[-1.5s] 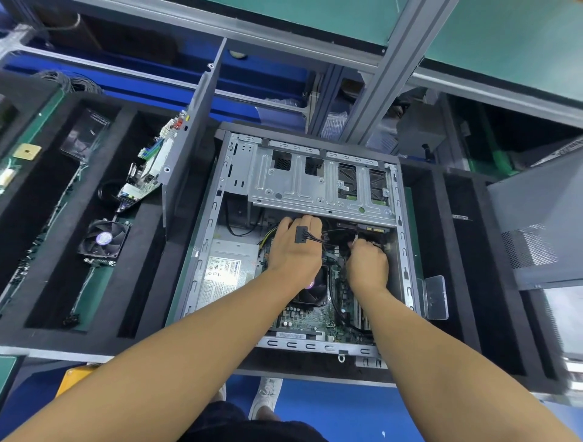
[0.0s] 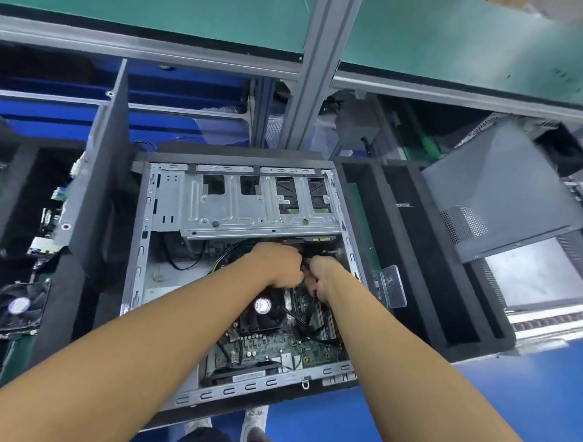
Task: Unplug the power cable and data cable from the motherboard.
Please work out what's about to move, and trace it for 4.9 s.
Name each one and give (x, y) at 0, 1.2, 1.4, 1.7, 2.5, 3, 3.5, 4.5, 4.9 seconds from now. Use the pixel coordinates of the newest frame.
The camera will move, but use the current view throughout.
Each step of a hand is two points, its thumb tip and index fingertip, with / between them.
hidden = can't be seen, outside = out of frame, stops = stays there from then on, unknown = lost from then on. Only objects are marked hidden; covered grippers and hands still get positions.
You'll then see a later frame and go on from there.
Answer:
black SATA data cable: (307, 264) (300, 260) (299, 261) (300, 258) (299, 259) (297, 260) (322, 226) (361, 231) (343, 227)
left hand: (298, 269)/(290, 268) (300, 256)/(301, 255) (294, 254)/(296, 256) (303, 262)/(296, 254) (298, 257)/(295, 256) (287, 268)/(290, 267) (307, 293)/(314, 275) (243, 260)/(238, 264) (260, 267)/(274, 264)
right hand: (307, 266)/(303, 267) (311, 259)/(306, 265) (308, 261)/(302, 268) (314, 261)/(307, 261) (313, 252)/(307, 265) (304, 271)/(298, 272) (340, 201)/(344, 199) (451, 208)/(448, 201) (380, 205)/(380, 189)

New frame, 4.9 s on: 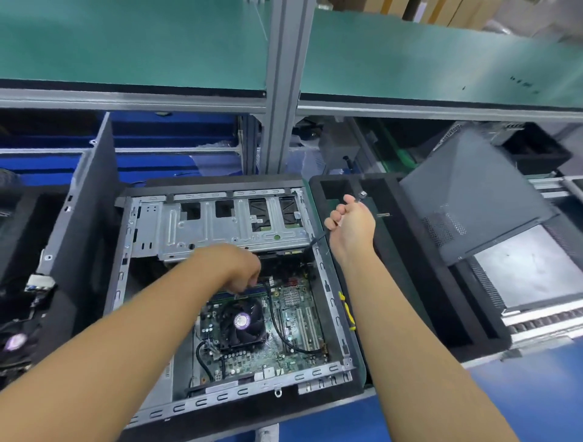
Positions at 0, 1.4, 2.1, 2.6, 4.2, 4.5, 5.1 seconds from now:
black SATA data cable: (317, 240) (367, 235) (401, 264) stops
black SATA power cable with multiple connectors: hidden hidden hidden hidden (259, 246) (281, 286) (325, 273)
left hand: (235, 283)/(251, 280) (366, 246)/(366, 247) (373, 250)/(377, 250) (333, 234)/(351, 239) (241, 181)/(220, 219) (297, 245)/(301, 283) (237, 271)/(231, 275)
right hand: (344, 215)/(342, 201) (387, 233)/(375, 247) (423, 264)/(423, 251) (392, 243)/(383, 235) (255, 281)/(241, 278) unknown

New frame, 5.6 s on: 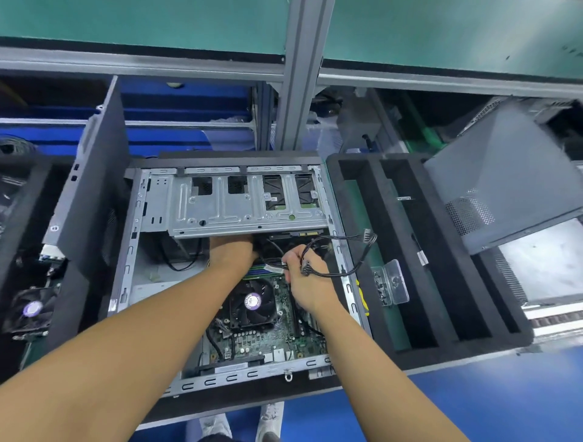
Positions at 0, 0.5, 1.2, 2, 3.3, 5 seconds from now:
black SATA power cable with multiple connectors: (335, 257) (335, 256) (338, 255) (311, 230) (456, 215) (400, 219)
left hand: (254, 248)/(249, 242) (254, 251)/(251, 246) (254, 251)/(251, 250) (240, 280)/(274, 266) (421, 237)/(424, 236) (235, 250)/(228, 248)
right hand: (291, 254)/(285, 265) (289, 253)/(285, 263) (292, 253)/(286, 262) (277, 234)/(285, 244) (457, 244)/(456, 237) (254, 250)/(265, 253)

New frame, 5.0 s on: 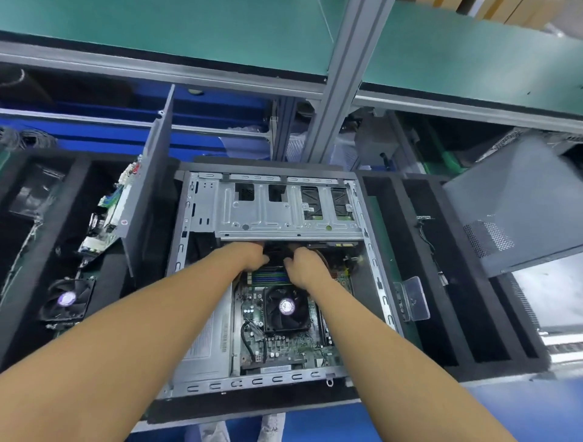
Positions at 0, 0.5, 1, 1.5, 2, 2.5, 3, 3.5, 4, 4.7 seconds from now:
yellow and black power supply cable: (271, 253) (266, 255) (266, 253) (266, 253) (267, 253) (268, 254) (252, 255) (255, 253) (294, 255) (275, 250)
left hand: (268, 256)/(258, 254) (258, 250)/(261, 242) (258, 250)/(263, 237) (250, 253)/(258, 241) (251, 250)/(255, 240) (250, 252)/(254, 248) (239, 270)/(233, 275) (247, 269)/(235, 278) (288, 263)/(279, 265) (285, 272)/(277, 269)
right hand: (287, 257)/(295, 261) (286, 260)/(286, 251) (284, 253)/(284, 252) (305, 259)/(303, 249) (294, 257)/(312, 249) (299, 267)/(309, 266) (263, 275)/(269, 270) (281, 263)/(273, 265) (308, 258)/(315, 261) (313, 261)/(312, 265)

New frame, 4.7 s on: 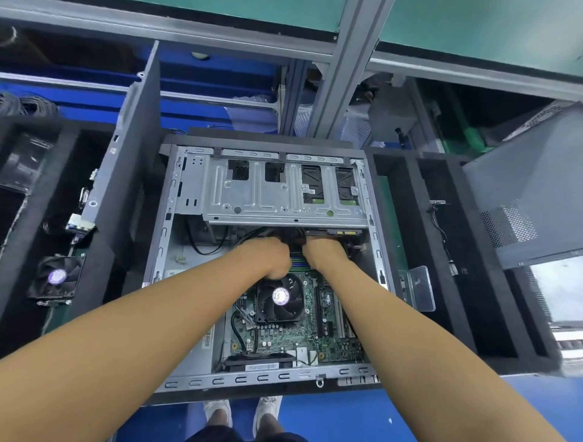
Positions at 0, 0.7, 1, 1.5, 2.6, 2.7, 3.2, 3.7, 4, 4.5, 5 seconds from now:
yellow and black power supply cable: (273, 233) (269, 232) (267, 232) (288, 238) (246, 234) (252, 231) (283, 251) (250, 249) stops
left hand: (282, 258)/(274, 254) (287, 260)/(276, 247) (288, 261)/(277, 245) (281, 256)/(268, 265) (230, 258)/(224, 257) (237, 253)/(234, 255) (274, 258)/(277, 254) (329, 264)/(334, 258) (341, 263)/(333, 263) (353, 262)/(341, 269) (342, 257)/(337, 264)
right hand: (313, 247)/(312, 250) (312, 250)/(311, 251) (314, 249)/(311, 251) (285, 245)/(298, 257) (277, 245)/(278, 253) (280, 246)/(281, 253) (307, 263)/(293, 255) (329, 312)/(322, 324) (320, 323)/(316, 328) (316, 323)/(317, 326) (314, 325)/(316, 328)

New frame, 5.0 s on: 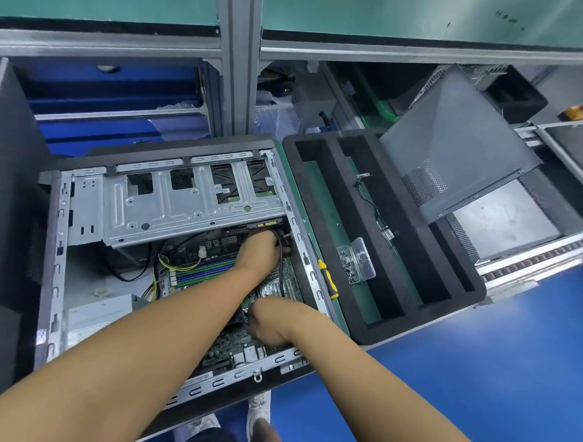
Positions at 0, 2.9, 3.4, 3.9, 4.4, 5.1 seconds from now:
left hand: (277, 248)/(274, 255) (279, 242)/(255, 253) (260, 249)/(267, 238) (259, 238)/(256, 244) (242, 241)/(235, 252) (222, 290)/(236, 273)
right hand: (258, 322)/(262, 324) (265, 317)/(266, 286) (269, 317)/(270, 295) (270, 318)/(271, 297) (269, 312)/(268, 299) (246, 331)/(268, 325)

